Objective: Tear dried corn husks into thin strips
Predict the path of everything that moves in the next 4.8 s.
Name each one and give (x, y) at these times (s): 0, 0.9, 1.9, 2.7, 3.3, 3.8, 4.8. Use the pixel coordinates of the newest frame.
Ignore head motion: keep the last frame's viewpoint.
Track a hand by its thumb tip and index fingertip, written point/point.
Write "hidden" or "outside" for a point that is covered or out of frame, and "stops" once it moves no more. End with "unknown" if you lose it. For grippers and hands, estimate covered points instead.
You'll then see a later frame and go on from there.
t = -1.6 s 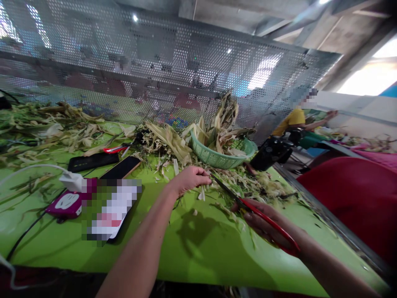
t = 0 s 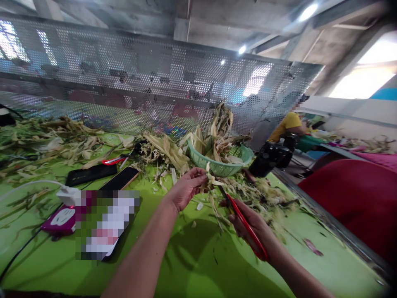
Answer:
red and yellow handled scissors: (236, 210) (226, 167) (217, 175) (216, 182) (217, 175) stops
small bunch of corn husk strips: (208, 179) (207, 176) (189, 163) (191, 166) (187, 167) (204, 178) (206, 177)
left hand: (209, 176)/(205, 174) (208, 178)/(209, 177) (192, 164)/(190, 164) (193, 168)/(192, 169) (189, 166)/(192, 165) (207, 181)/(202, 177) (209, 183)/(213, 173)
right hand: (224, 214)/(220, 204) (218, 175)/(218, 163) (210, 182)/(206, 168) (208, 184)/(201, 178) (210, 180)/(206, 177) (210, 179)/(209, 167) (210, 178)/(208, 167)

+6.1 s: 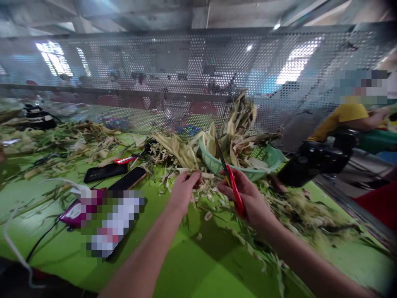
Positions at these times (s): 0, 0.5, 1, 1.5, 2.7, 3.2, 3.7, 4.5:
red and yellow handled scissors: (231, 178) (221, 193) (223, 194) (220, 191) (229, 195) (229, 195) (230, 190) (250, 215)
small bunch of corn husk strips: (200, 175) (178, 164) (181, 164) (180, 163) (199, 181) (199, 181) (198, 173) (217, 181)
left hand: (201, 171)/(201, 178) (181, 160)/(181, 168) (187, 163)/(188, 171) (187, 162)/(187, 171) (196, 175)/(197, 181) (194, 176)/(193, 176) (195, 172)/(198, 176) (220, 192)/(216, 186)
right hand: (218, 186)/(221, 174) (211, 197)/(208, 188) (209, 196)/(211, 194) (209, 194)/(212, 197) (220, 198)/(207, 191) (217, 199)/(211, 196) (218, 193)/(217, 191) (232, 187)/(227, 182)

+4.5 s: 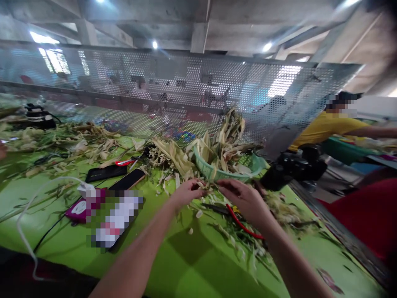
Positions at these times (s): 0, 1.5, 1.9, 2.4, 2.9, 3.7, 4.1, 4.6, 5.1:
small bunch of corn husk strips: (208, 183) (215, 189) (219, 191) (212, 187) (207, 191) (217, 193) (214, 194) (215, 194) (207, 196)
left hand: (210, 193)/(207, 188) (214, 194)/(213, 199) (214, 199)/(214, 203) (211, 193)/(211, 198) (210, 191)/(208, 193) (212, 201)/(213, 203) (211, 196)/(211, 202) (215, 193)/(216, 198) (209, 192)/(209, 194)
right hand: (219, 188)/(216, 184) (227, 188)/(222, 192) (229, 189)/(230, 192) (224, 191)/(225, 192) (217, 198)/(218, 201) (220, 192)/(224, 190) (220, 195)/(225, 198) (222, 196)/(222, 192) (218, 201)/(216, 200)

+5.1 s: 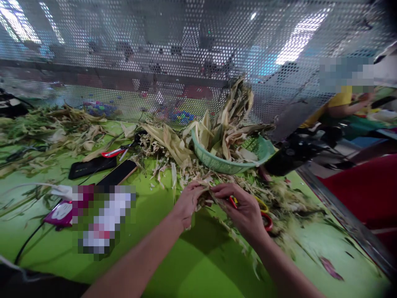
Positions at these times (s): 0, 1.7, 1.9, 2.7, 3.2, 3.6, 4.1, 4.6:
small bunch of corn husk strips: (206, 192) (211, 191) (212, 188) (215, 195) (210, 188) (208, 190) (219, 199) (210, 190)
left hand: (209, 187)/(208, 188) (206, 186)/(209, 182) (206, 186)/(209, 181) (216, 198)/(214, 197) (207, 183)/(214, 192) (205, 182)/(207, 190) (219, 202)/(217, 211) (212, 185)/(212, 195)

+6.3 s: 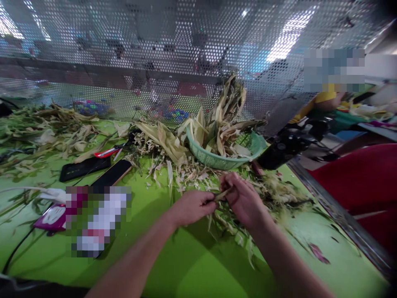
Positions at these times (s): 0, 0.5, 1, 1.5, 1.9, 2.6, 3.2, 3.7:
small bunch of corn husk strips: (218, 197) (212, 194) (203, 187) (197, 186) (203, 182) (209, 183) (205, 184) (204, 185)
left hand: (217, 205)/(214, 212) (214, 198)/(217, 203) (206, 180)/(207, 190) (200, 175)/(202, 177) (205, 187)/(207, 182) (211, 187)/(207, 184) (207, 181)/(201, 182) (206, 192)/(203, 180)
right hand: (232, 174)/(231, 182) (212, 187)/(212, 190) (216, 181)/(219, 191) (212, 184)/(214, 171) (214, 184)/(214, 180) (216, 182)/(216, 183) (214, 182)/(213, 184) (210, 187)/(209, 180)

